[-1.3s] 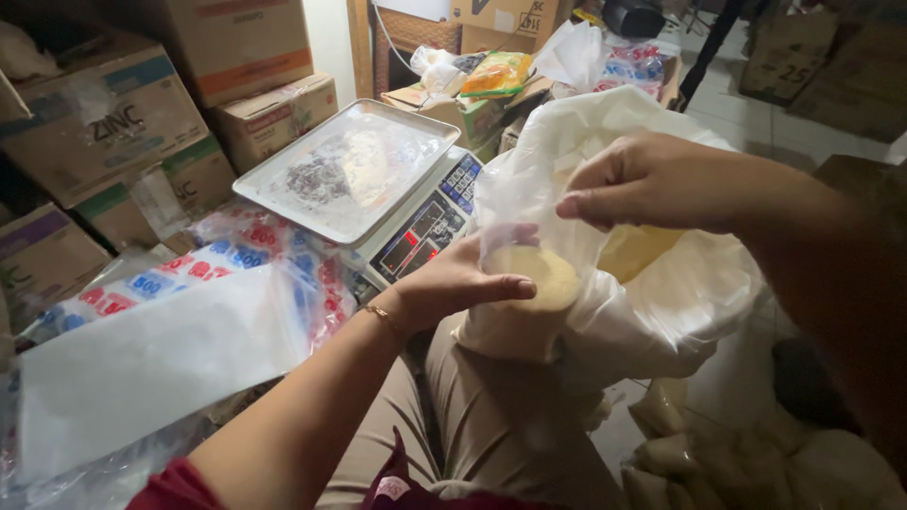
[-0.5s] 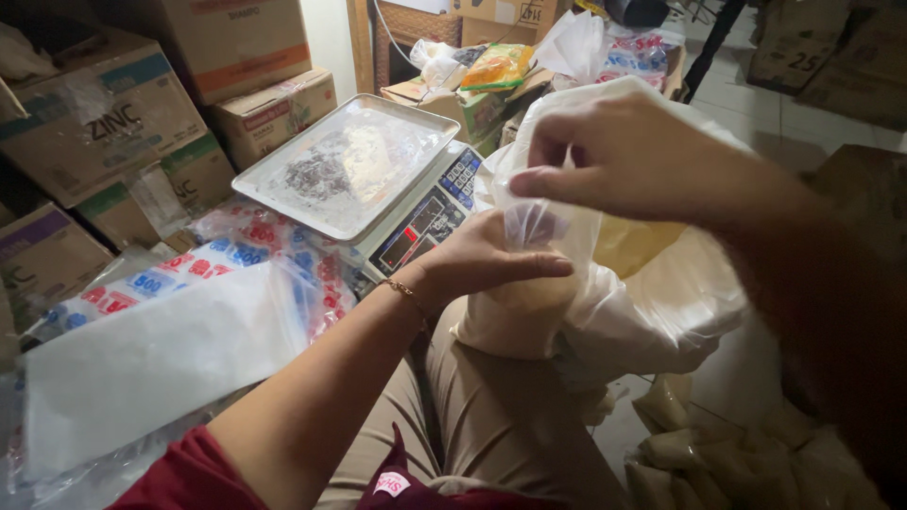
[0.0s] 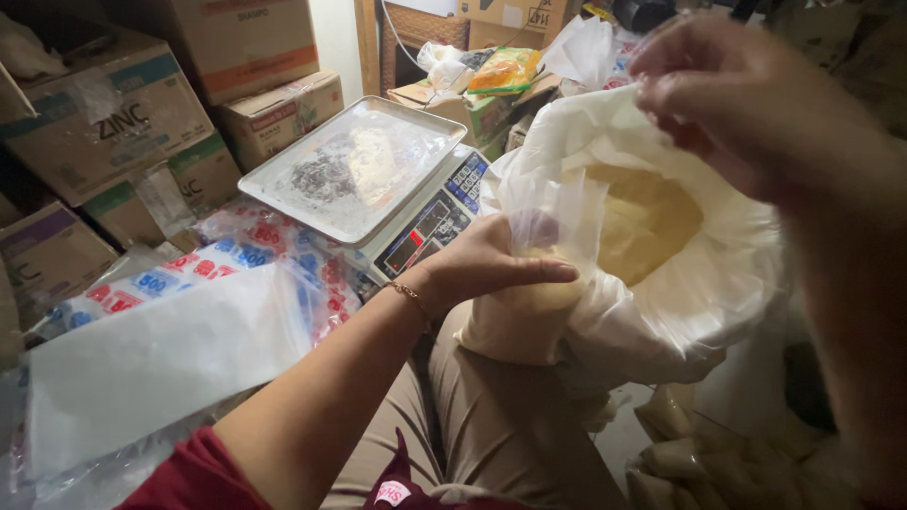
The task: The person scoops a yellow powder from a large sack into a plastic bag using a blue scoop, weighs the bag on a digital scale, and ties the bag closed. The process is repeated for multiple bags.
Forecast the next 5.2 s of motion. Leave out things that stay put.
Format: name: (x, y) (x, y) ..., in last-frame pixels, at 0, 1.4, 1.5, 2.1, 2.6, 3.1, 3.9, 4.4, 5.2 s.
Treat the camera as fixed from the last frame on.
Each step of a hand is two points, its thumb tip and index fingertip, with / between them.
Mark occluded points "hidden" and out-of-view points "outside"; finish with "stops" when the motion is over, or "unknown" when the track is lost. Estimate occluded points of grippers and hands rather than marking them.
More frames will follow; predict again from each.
small clear plastic bag of yellow powder: (527, 300) (522, 314) (522, 315) (519, 316) (527, 303) (529, 337) (601, 397) (581, 410) (584, 363)
left hand: (565, 275)/(565, 246) (580, 272)/(577, 260) (574, 270)/(576, 259) (542, 280)/(535, 279) (531, 249)/(528, 247) (557, 241)/(566, 243) (631, 315)/(628, 310) (577, 346)/(593, 326) (596, 276)/(592, 280)
right hand: (636, 115)/(625, 94) (554, 240)/(538, 203) (544, 263)/(538, 219) (573, 219)/(570, 221) (560, 297)/(535, 243) (536, 300)/(514, 267) (581, 336)/(592, 313) (529, 346)/(517, 331) (537, 289)/(539, 250)

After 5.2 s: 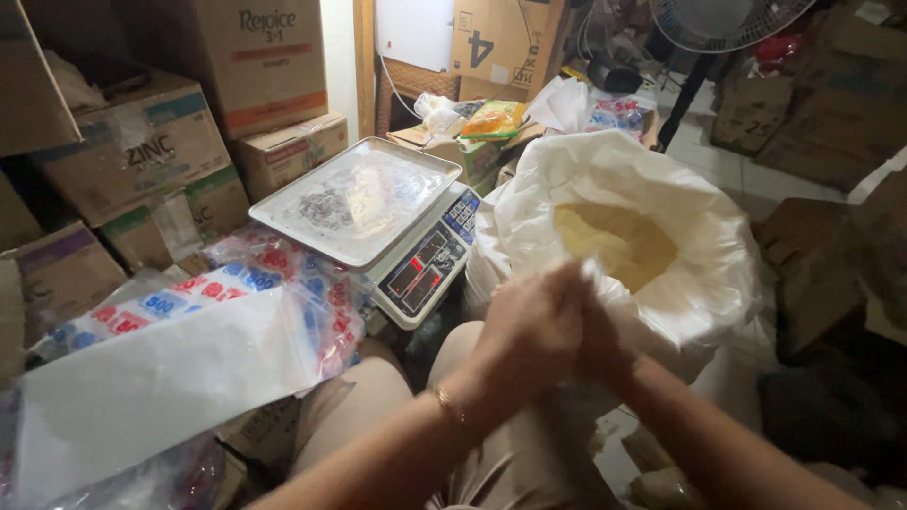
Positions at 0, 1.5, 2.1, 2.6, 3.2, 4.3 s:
small clear plastic bag of yellow powder: (567, 371) (519, 332) (525, 334) (531, 330) (535, 333) (647, 167)
left hand: (576, 287)/(572, 292) (542, 251)/(541, 270) (553, 268)/(551, 276) (562, 261)/(554, 279) (550, 258)/(551, 269) (589, 101)/(588, 100)
right hand: (523, 310)/(523, 275) (551, 175)/(553, 180) (510, 208)/(534, 252) (594, 201)/(591, 223) (562, 252)/(556, 241) (612, 204)/(609, 204)

